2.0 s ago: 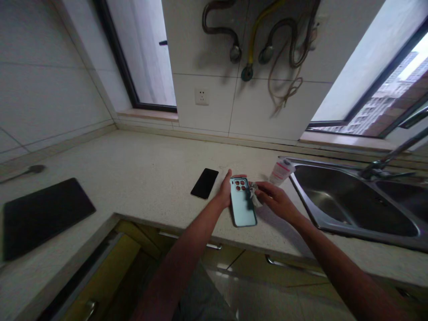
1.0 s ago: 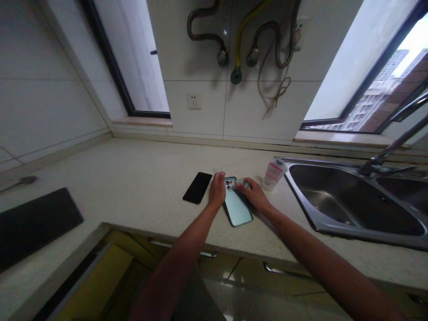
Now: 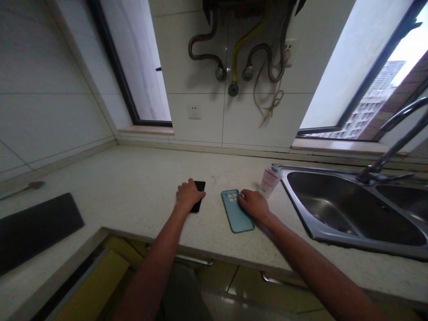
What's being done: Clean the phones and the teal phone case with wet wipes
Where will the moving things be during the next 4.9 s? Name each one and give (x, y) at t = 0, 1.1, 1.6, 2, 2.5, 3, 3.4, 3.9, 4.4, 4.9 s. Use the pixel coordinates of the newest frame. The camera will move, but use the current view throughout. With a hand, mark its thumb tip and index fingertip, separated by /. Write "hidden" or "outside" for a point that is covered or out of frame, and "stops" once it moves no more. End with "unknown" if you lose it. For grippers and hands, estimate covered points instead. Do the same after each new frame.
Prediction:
white phone with black screen: (197, 195) (223, 197) (220, 202) (219, 198) (211, 188) (220, 197) (220, 192) (218, 194) (222, 201) (226, 209)
white wet wipe: (241, 195) (242, 182) (218, 187) (215, 186) (221, 200) (232, 189) (234, 191) (234, 195) (237, 184) (221, 182)
left hand: (203, 194)/(194, 184) (213, 174)/(228, 183) (210, 175)/(227, 182) (207, 174)/(223, 180) (199, 173)/(216, 174) (208, 175)/(226, 179) (206, 174)/(223, 177) (208, 174)/(223, 178) (214, 177)/(232, 182) (212, 176)/(233, 183)
right hand: (239, 196)/(241, 199) (240, 183)/(240, 177) (222, 197)/(219, 183) (216, 206)/(214, 187) (225, 204)/(219, 202) (231, 188)/(228, 188) (231, 184)/(229, 182) (237, 202)/(229, 199) (241, 182)/(236, 179) (223, 200)/(213, 194)

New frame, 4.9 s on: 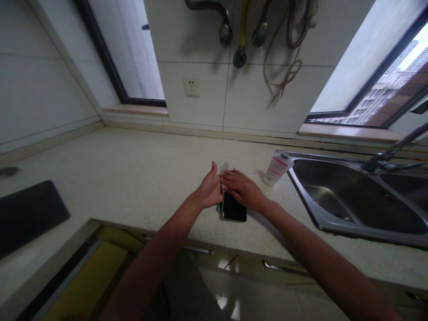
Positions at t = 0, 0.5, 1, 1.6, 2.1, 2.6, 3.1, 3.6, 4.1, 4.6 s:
white phone with black screen: (233, 202) (222, 175) (218, 176) (218, 175) (220, 183) (223, 190) (213, 181) (219, 186) (207, 176) (209, 177)
white wet wipe: (224, 169) (219, 185) (231, 179) (228, 185) (218, 188) (227, 170) (218, 181) (216, 176) (206, 194) (217, 190)
left hand: (214, 163)/(238, 171) (202, 159)/(222, 162) (205, 163)/(215, 161) (219, 163)/(209, 161) (213, 162)/(233, 168) (214, 163)/(236, 168) (203, 159)/(224, 160) (210, 160)/(230, 163) (193, 158)/(212, 155) (196, 159)/(215, 156)
right hand: (226, 189)/(216, 183) (226, 205)/(219, 206) (235, 183)/(229, 178) (225, 186)/(225, 183) (221, 192)/(213, 184) (229, 176)/(221, 167) (222, 191)/(214, 184) (220, 184)/(213, 176) (214, 204)/(204, 199) (226, 200)/(216, 196)

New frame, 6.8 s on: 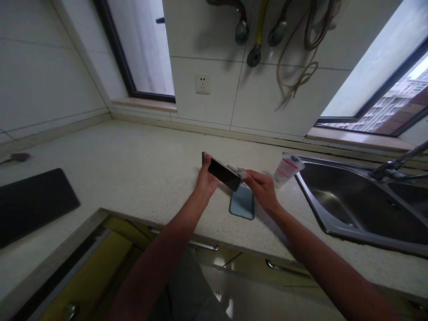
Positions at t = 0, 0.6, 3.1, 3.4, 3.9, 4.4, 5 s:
white wet wipe: (239, 173) (245, 175) (242, 185) (242, 184) (238, 182) stops
left hand: (208, 152)/(213, 158) (214, 156)/(226, 154) (218, 155)/(214, 161) (219, 155)/(213, 161) (223, 158)/(209, 156) (218, 156)/(210, 157) (217, 155)/(209, 158)
right hand: (242, 175)/(234, 175) (242, 173)/(243, 180) (241, 186)/(243, 190) (241, 185)/(241, 186) (237, 181)/(233, 180) stops

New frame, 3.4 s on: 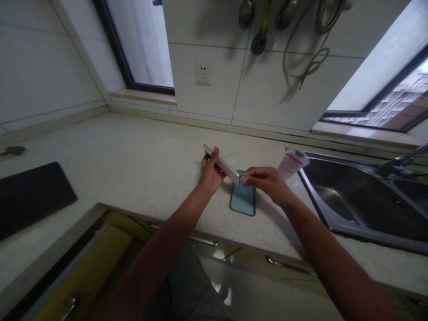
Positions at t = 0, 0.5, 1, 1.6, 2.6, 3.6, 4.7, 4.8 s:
right hand: (242, 180)/(242, 181) (238, 177)/(234, 176) (240, 178)/(233, 177) (239, 178)/(235, 179) (237, 177)/(236, 182) (236, 177)/(234, 180) stops

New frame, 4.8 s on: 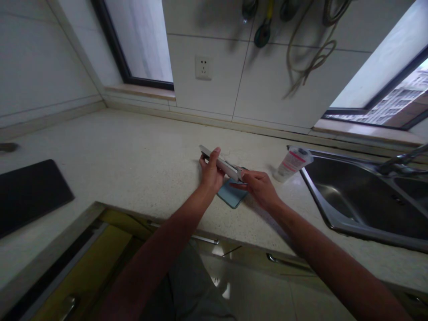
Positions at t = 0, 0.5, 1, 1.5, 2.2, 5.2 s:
white wet wipe: (240, 173) (242, 176) (242, 177) (241, 177) (238, 176) (223, 175)
left hand: (220, 148)/(211, 151) (225, 150)/(207, 149) (223, 149)/(206, 148) (225, 151)/(206, 148) (222, 149)/(208, 149) (218, 151)/(216, 161)
right hand: (240, 174)/(235, 177) (240, 176)/(238, 183) (241, 178)/(237, 178) (240, 177)/(235, 180) (239, 178)/(234, 178) (240, 179)/(232, 169)

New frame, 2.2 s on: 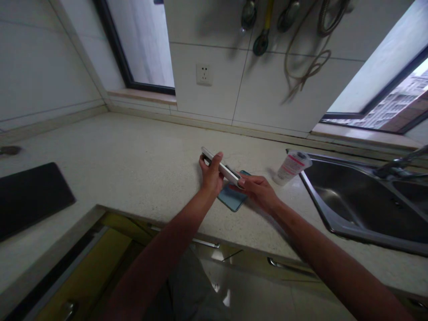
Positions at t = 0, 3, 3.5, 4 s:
white wet wipe: (239, 179) (224, 178) (228, 176) (230, 174)
left hand: (223, 153)/(209, 153) (219, 155)/(217, 164) unknown
right hand: (240, 182)/(235, 181) (241, 182)/(233, 172) (241, 188)/(238, 177) (238, 182)/(233, 177)

